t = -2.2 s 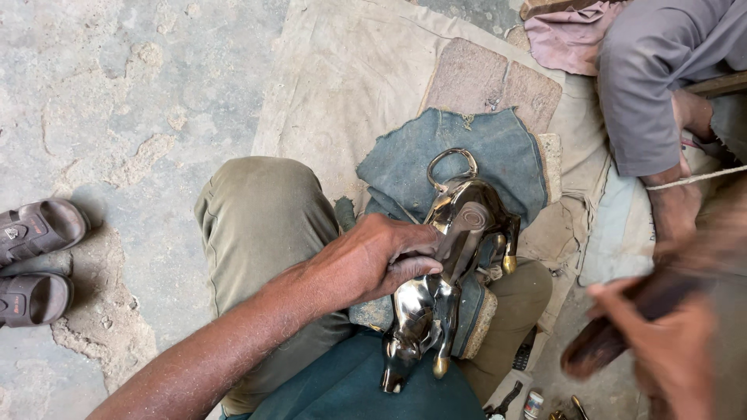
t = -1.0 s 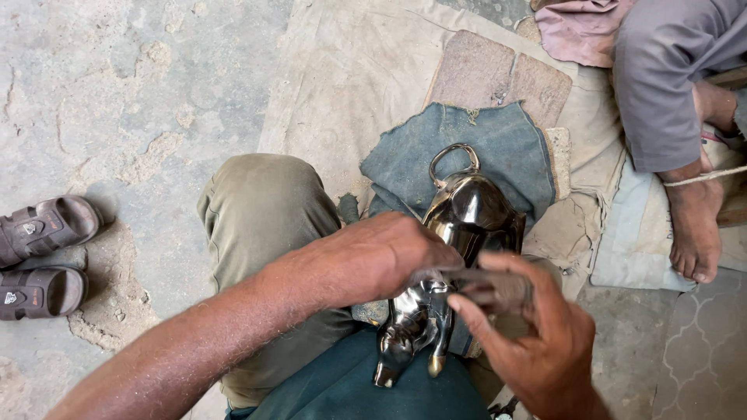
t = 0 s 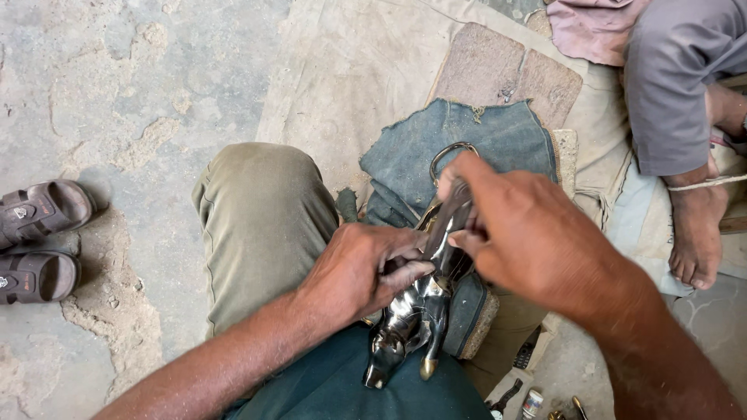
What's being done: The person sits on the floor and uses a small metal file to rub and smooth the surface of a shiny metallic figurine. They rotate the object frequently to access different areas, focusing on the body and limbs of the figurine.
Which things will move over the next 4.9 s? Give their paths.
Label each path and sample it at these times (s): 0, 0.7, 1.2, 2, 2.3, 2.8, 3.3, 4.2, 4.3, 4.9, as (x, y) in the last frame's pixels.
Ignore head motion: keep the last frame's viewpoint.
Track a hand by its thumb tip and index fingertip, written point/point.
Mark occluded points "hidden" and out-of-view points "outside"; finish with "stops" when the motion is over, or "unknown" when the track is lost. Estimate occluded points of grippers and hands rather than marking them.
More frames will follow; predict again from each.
dark metal divider tool: (449, 224) (427, 248) (435, 245) (438, 244) (438, 241) (440, 240) (435, 242) hidden hidden (397, 261)
left hand: (431, 269)/(436, 246) (414, 268)/(421, 243) (435, 280)/(422, 261) (440, 278)/(435, 264) (439, 279)/(434, 264) (440, 276)/(436, 257) (438, 278)/(435, 259) (406, 310)/(396, 300) (405, 313)/(395, 307) (398, 297)/(394, 274)
right hand: (461, 240)/(456, 201) (441, 280)/(434, 260) (442, 279)/(421, 241) (447, 275)/(427, 241) (445, 271)/(425, 235) (444, 271)/(426, 234) (441, 275)/(421, 237) (383, 312)/(352, 307) (376, 318)/(363, 310) (423, 283)/(392, 265)

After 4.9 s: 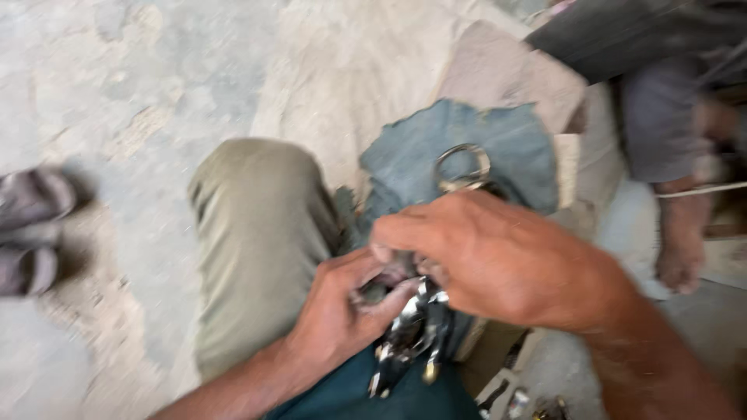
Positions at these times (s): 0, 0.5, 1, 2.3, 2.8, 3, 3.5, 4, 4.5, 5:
shiny metal bull figurine: (434, 275) (442, 221) (442, 265) (442, 268) (440, 270) (440, 269) (436, 267) stops
dark metal divider tool: (399, 264) (523, 255) outside (490, 257) (485, 259) (483, 259) (470, 269) (395, 272) (397, 241) (479, 228)
left hand: (397, 299)/(394, 276) (444, 252)/(443, 239) (413, 349)/(423, 339) (464, 291)/(468, 265) (453, 288)/(438, 271) (453, 287)/(437, 270) (445, 290)/(445, 268) (413, 297)/(417, 269) (407, 275)/(404, 266) (441, 250)/(458, 240)
right hand: (427, 287)/(396, 269) (452, 279)/(431, 256) outside (484, 277)/(509, 235) (477, 277)/(501, 234) (474, 276)/(494, 231) (465, 293)/(469, 249) (443, 278)/(434, 267) (410, 258)/(379, 221) (464, 250)/(489, 196)

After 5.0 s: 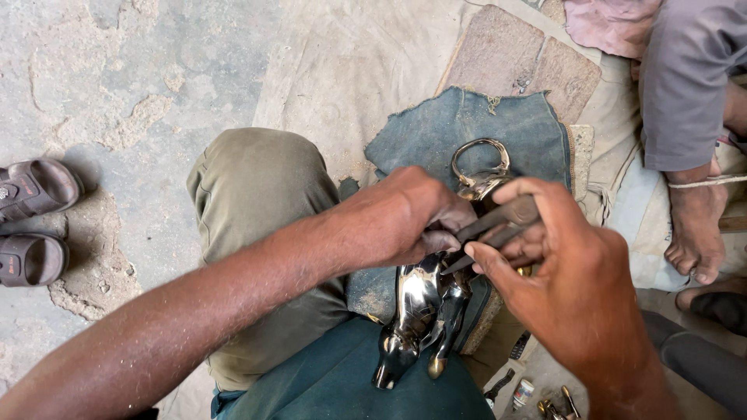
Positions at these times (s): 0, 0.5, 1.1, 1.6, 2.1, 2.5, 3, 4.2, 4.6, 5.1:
dark metal divider tool: (493, 226) (526, 304) (595, 225) (554, 197) (556, 202) (558, 198) (554, 199) (549, 173) (539, 182) (565, 240)
left hand: (451, 248)/(469, 238) (474, 260)/(510, 263) (520, 226)/(551, 201) (510, 216)/(538, 182) (508, 218)/(533, 188) (507, 216)/(538, 186) (511, 222)/(529, 192) (565, 207)/(568, 196) (501, 215)/(525, 179) (510, 198)/(548, 207)
right hand: (476, 249)/(504, 192) (507, 306)/(546, 294) (587, 205)/(615, 213) (543, 180)/(572, 172) (541, 187)/(575, 179) (543, 187)/(574, 179) (548, 214)/(568, 199) (546, 193)/(560, 173) (532, 199)/(555, 175) (537, 239)/(575, 204)

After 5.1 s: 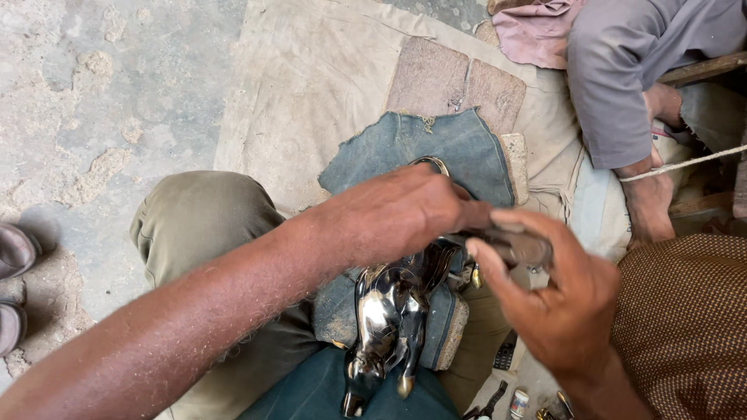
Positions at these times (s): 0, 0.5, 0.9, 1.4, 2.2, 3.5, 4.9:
dark metal divider tool: (502, 243) (477, 195) (450, 222) (462, 200) (447, 264) (476, 351) (355, 286)
left hand: (451, 210)/(487, 214) (442, 216)/(458, 203) (433, 238)/(438, 212) (439, 200)/(444, 166) (410, 293)/(431, 259) (415, 307)/(456, 306) (380, 311)/(374, 259)
right hand: (475, 245)/(501, 208) (488, 206)/(496, 179) (473, 254)/(456, 239) (464, 201)/(454, 189) (434, 270)/(460, 220) (449, 356)/(476, 315) (375, 291)/(362, 295)

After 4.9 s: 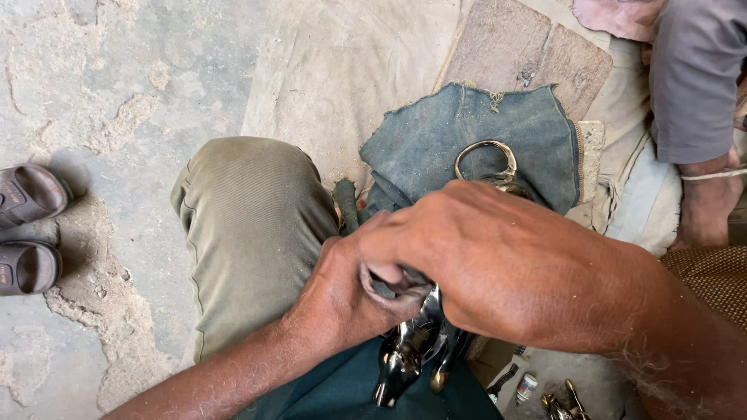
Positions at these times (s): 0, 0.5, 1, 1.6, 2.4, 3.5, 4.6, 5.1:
shiny metal bull figurine: (448, 275) (445, 270) (447, 242) (431, 227) (424, 242) (414, 240) (418, 265) (417, 265)
dark metal divider tool: (403, 275) (508, 300) (572, 334) (540, 351) (538, 346) (542, 310) (501, 264) (497, 266)
left hand: (423, 301)/(421, 246) (455, 279)/(491, 258) (444, 358)/(448, 311) (381, 307)/(394, 226) (392, 322)/(396, 222) (317, 286)/(368, 238) (447, 275)/(479, 247) (444, 277)/(475, 249)
right hand: (428, 287)/(416, 292) (489, 306)/(535, 282) (567, 343)/(599, 327) (537, 353)/(572, 354) (543, 353)/(574, 354) (554, 311)/(596, 304) (487, 264)/(541, 223) (481, 269)/(532, 222)

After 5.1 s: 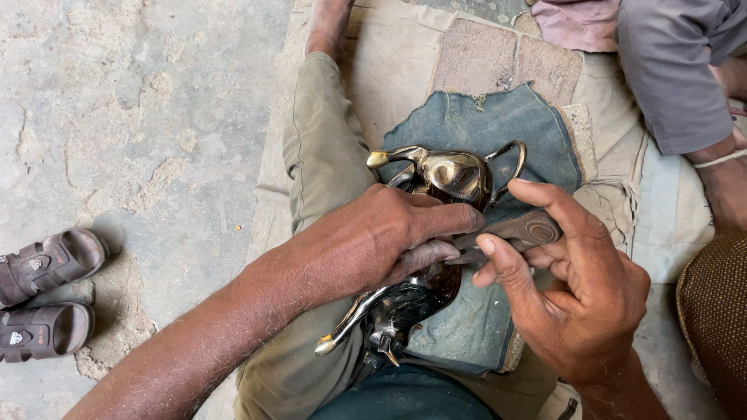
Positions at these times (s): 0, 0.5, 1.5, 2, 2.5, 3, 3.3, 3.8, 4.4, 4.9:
dark metal divider tool: (507, 236) (503, 234) (445, 223) (430, 222) (419, 219) (557, 228) (535, 133) (510, 137) (532, 177) (527, 128)
left hand: (456, 257)/(482, 224) (453, 255)/(477, 224) (430, 273)/(429, 249) (425, 257)/(420, 234) (412, 250)/(407, 192) (449, 211)/(500, 204) (477, 171)/(490, 139) (472, 177)/(483, 144) (481, 175)/(507, 176) (476, 169)/(489, 156)
right hand: (492, 243)/(531, 186) (484, 238)/(525, 178) (490, 251)/(482, 236) (461, 258)/(430, 242) (441, 233)/(416, 222) (541, 234)/(600, 205) (507, 135)/(540, 75) (483, 147)/(511, 81) (511, 177)/(533, 138) (524, 144)/(529, 101)

